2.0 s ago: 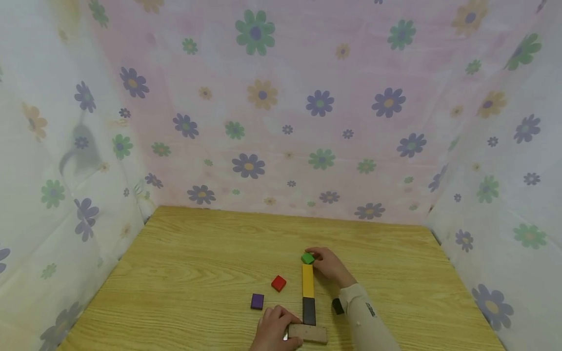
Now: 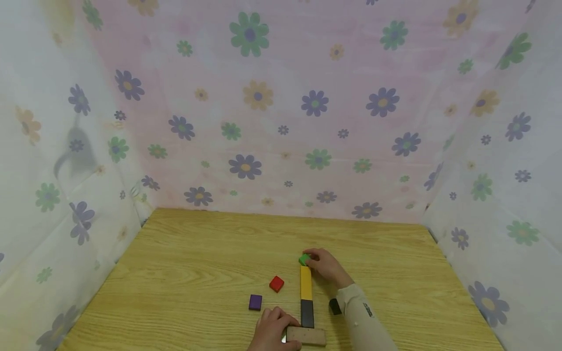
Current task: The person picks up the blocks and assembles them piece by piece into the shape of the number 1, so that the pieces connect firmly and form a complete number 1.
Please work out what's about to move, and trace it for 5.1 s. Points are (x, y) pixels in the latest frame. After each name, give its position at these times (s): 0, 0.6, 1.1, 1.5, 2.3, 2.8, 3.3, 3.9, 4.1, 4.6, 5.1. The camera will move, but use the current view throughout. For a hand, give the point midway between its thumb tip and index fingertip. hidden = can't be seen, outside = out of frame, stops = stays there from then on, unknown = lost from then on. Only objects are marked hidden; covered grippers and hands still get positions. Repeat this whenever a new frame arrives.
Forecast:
right hand: (310, 257) (311, 255) (316, 253) (323, 254) (330, 261) (325, 259) (318, 259) (313, 258) stops

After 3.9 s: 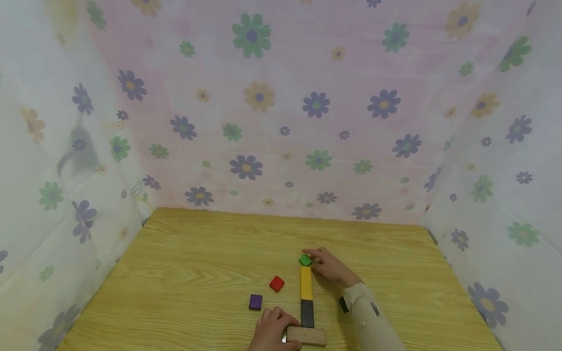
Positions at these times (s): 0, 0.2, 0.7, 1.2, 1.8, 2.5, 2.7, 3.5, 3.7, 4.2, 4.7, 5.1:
red square block: (277, 284) (277, 284) (277, 284) (277, 284) (277, 284) (277, 284) (277, 284) (277, 284) (277, 283) (282, 281) (286, 275) (289, 269)
purple square block: (256, 302) (256, 302) (256, 302) (256, 302) (256, 302) hidden hidden (253, 283) stops
left hand: (307, 338) (308, 339) (308, 338) (308, 329) (297, 317) (272, 302) (276, 304) (280, 290) (279, 287) (287, 284) (291, 278) (293, 273)

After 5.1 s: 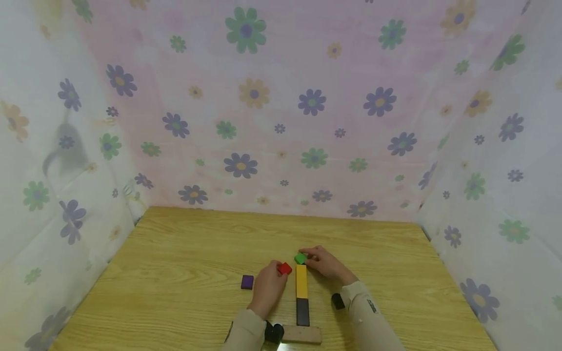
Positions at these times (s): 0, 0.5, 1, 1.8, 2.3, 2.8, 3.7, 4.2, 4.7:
red square block: (284, 268) (288, 262) stops
left hand: (289, 271) (292, 264) (294, 264) (296, 263) (293, 263) (291, 264) (301, 268) (272, 286) (247, 291)

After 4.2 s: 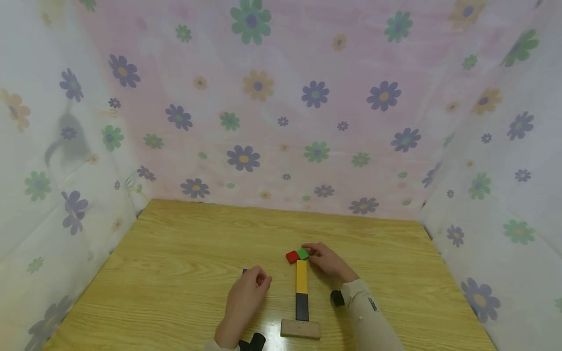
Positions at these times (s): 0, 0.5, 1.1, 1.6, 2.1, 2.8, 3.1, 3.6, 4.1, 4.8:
purple square block: (245, 272) (245, 272) (245, 272) (248, 276) (251, 275) (258, 277) (265, 274) (273, 272) (281, 268) (284, 265)
left hand: (273, 280) (248, 285) (251, 283) (254, 282) (255, 280) (261, 281) (268, 279) (276, 276) (283, 272) (287, 269)

